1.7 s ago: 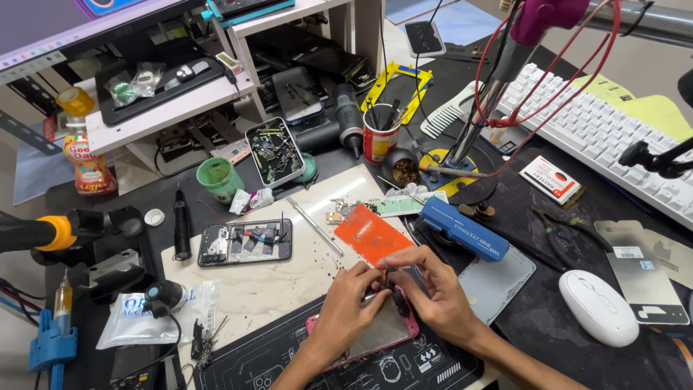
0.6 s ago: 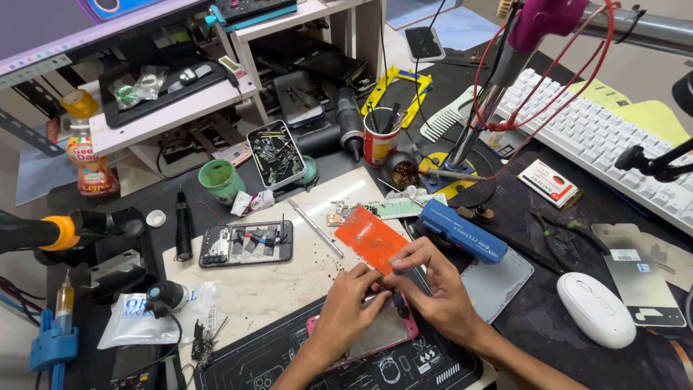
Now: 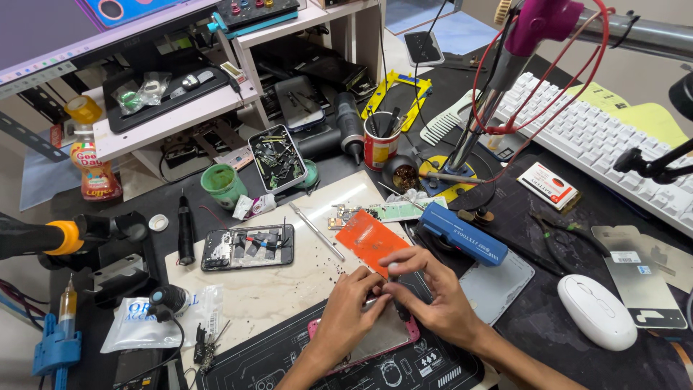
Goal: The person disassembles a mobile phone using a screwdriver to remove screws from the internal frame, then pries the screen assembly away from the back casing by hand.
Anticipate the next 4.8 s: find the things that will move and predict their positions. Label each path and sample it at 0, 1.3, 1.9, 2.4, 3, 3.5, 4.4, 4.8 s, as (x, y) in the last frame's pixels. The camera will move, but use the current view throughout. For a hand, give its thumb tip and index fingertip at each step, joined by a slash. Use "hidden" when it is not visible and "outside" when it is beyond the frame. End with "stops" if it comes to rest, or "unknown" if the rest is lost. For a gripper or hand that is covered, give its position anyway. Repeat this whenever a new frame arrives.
small precision screwdriver: (390, 280) (393, 282) (390, 283) (420, 233) (407, 265) (456, 252) (544, 228) (553, 251)
blue electric glue remover tool: (462, 235) (462, 235) (462, 235) (462, 235) (462, 235) (459, 234) (538, 249) (556, 284)
left hand: (389, 299)/(384, 287) (389, 301)/(385, 292) (389, 301)/(387, 282) (388, 297)/(385, 296) (394, 301)/(378, 296) stops
right hand: (394, 292)/(398, 277) (399, 289)/(396, 276) (399, 285)/(393, 273) (433, 244)/(428, 229) (396, 280)/(396, 248) (442, 249)/(458, 212) (518, 247)/(542, 221) (531, 273)/(555, 249)

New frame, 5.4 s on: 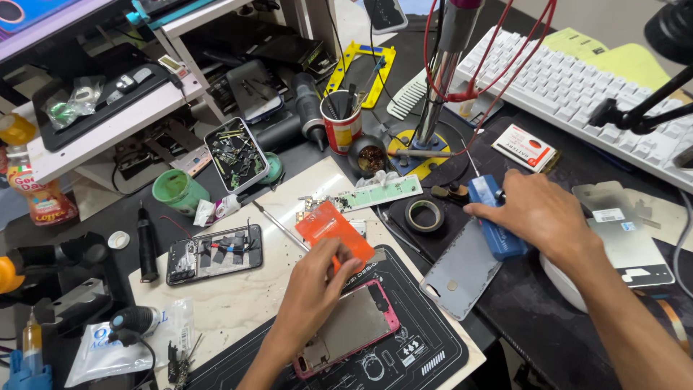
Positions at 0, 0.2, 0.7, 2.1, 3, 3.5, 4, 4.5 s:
small precision screwdriver: (501, 196) (506, 197) (517, 189) (370, 275) (372, 271) (365, 278) (361, 280) (359, 280)
blue electric glue remover tool: (497, 217) (494, 217) (491, 220) (487, 227) stops
left hand: (357, 262)/(344, 264) (370, 229)/(362, 224) (363, 202)/(363, 193) (361, 359)/(330, 307) (358, 336)/(335, 298) (362, 293)/(375, 275) (368, 298)/(364, 284) (360, 306)/(366, 257)
right hand: (469, 212)/(515, 206) (472, 214)/(513, 205) (495, 203)/(524, 190) (383, 292)/(384, 267) (378, 281)/(391, 257) (371, 289)/(369, 272) (363, 294)/(370, 276) (371, 283)/(368, 272)

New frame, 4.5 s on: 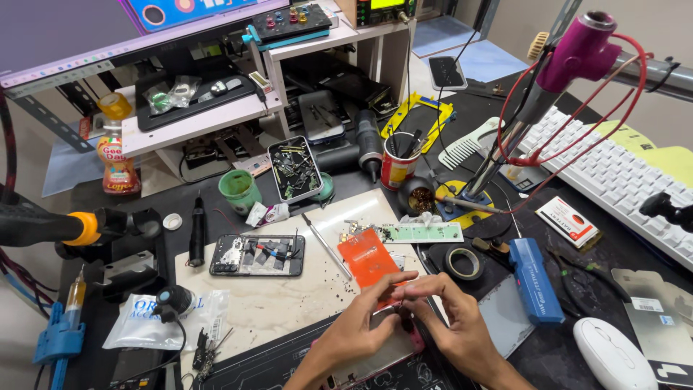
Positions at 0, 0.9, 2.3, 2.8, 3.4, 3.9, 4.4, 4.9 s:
small precision screwdriver: (400, 301) (401, 297) (407, 296) (416, 289) (443, 266) (439, 281) stops
left hand: (399, 325)/(411, 280) (385, 323)/(401, 262) (373, 298)/(388, 280) (394, 320)/(394, 311) (396, 306)/(389, 301) (391, 265)/(388, 258) (396, 233)/(407, 224) (395, 246)/(398, 237)
right hand: (410, 306)/(411, 295) (410, 312)/(410, 298) (409, 311)/(409, 300) (431, 292)/(433, 282) (455, 269)/(459, 258) (446, 284)/(457, 272) (450, 279)/(460, 268) (450, 277)/(458, 263)

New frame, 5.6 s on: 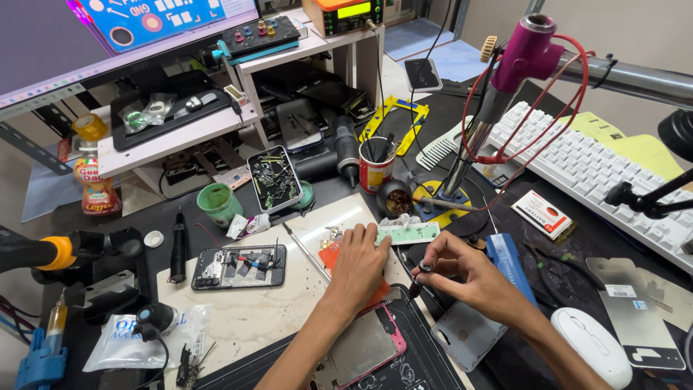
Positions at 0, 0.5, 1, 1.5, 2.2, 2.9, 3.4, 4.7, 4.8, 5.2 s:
pink phone frame with metal plate: (354, 351) (354, 351) (349, 352) (345, 359) (340, 353) (354, 354) stops
small precision screwdriver: (419, 280) (417, 280) (403, 273) (342, 315) (324, 329) (311, 344) (309, 342) (304, 336) (306, 334) (300, 342)
left hand: (378, 256)/(385, 234) (363, 259)/(376, 234) outside/(323, 322) outside/(308, 321) (316, 389)/(295, 305) (309, 355)/(321, 341) (315, 376)/(315, 336) (312, 360)/(307, 311) (307, 360)/(309, 318) (315, 363)/(312, 326)
right hand: (423, 281)/(431, 265) (424, 279)/(430, 264) (405, 296)/(408, 258) (344, 341)/(352, 298) (324, 355)/(330, 316) (312, 358)/(316, 343) (308, 354)/(315, 338) (300, 357)/(313, 339) (301, 353)/(314, 337) (296, 365)/(310, 344)

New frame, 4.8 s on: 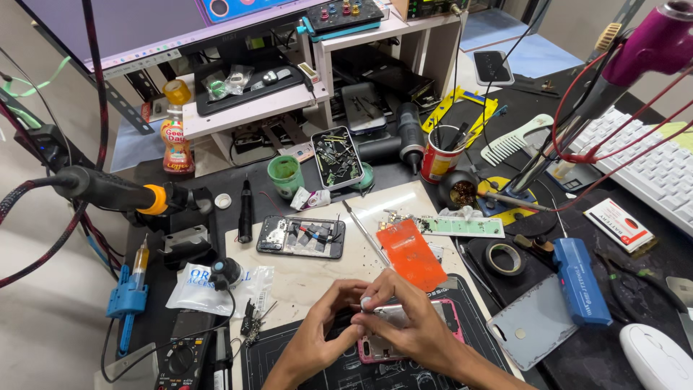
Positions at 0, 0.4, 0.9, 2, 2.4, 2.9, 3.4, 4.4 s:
small precision screwdriver: (365, 304) (360, 311) (364, 319) (366, 310) (363, 311) stops
left hand: (362, 330)/(366, 292) (369, 335)/(367, 300) (365, 334)/(361, 279) (365, 327)/(367, 286) (361, 335)/(366, 279) (357, 332)/(360, 280) (346, 311)/(354, 283) (349, 327)/(350, 311)
right hand: (360, 322)/(373, 309) (355, 332)/(370, 315) (356, 336)/(371, 319) (363, 330)/(373, 310) (366, 323)/(366, 311) (367, 319)/(368, 306) (366, 329)/(362, 313) (367, 322)/(365, 308)

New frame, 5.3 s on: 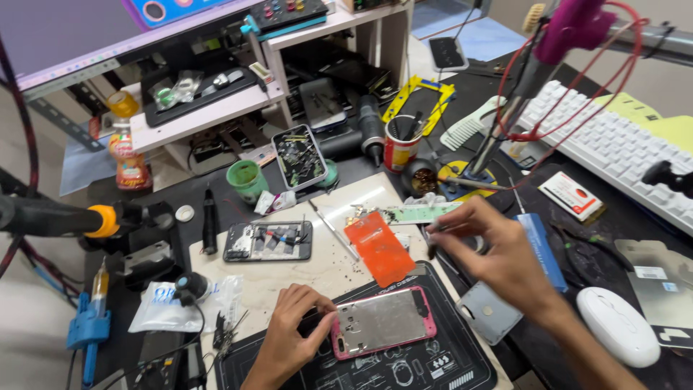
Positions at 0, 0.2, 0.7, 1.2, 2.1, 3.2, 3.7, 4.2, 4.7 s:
pink phone frame with metal plate: (382, 323) (383, 320) (387, 318) (387, 318) (381, 306) stops
small precision screwdriver: (432, 241) (487, 213) (491, 208) (485, 208) (449, 297) (436, 305) (445, 298) (433, 302) (435, 302)
left hand: (333, 317)/(329, 312) (339, 312)/(333, 306) (411, 229)/(407, 223) (416, 237)/(416, 227) (420, 332)/(409, 286) stops
right hand: (439, 240)/(445, 230) (493, 209)/(503, 198) (493, 209)/(500, 201) (478, 220)/(492, 189) (443, 318)/(464, 285) (438, 318)/(442, 294) (436, 319)/(450, 297) (440, 313)/(435, 301) (444, 312)/(445, 299)

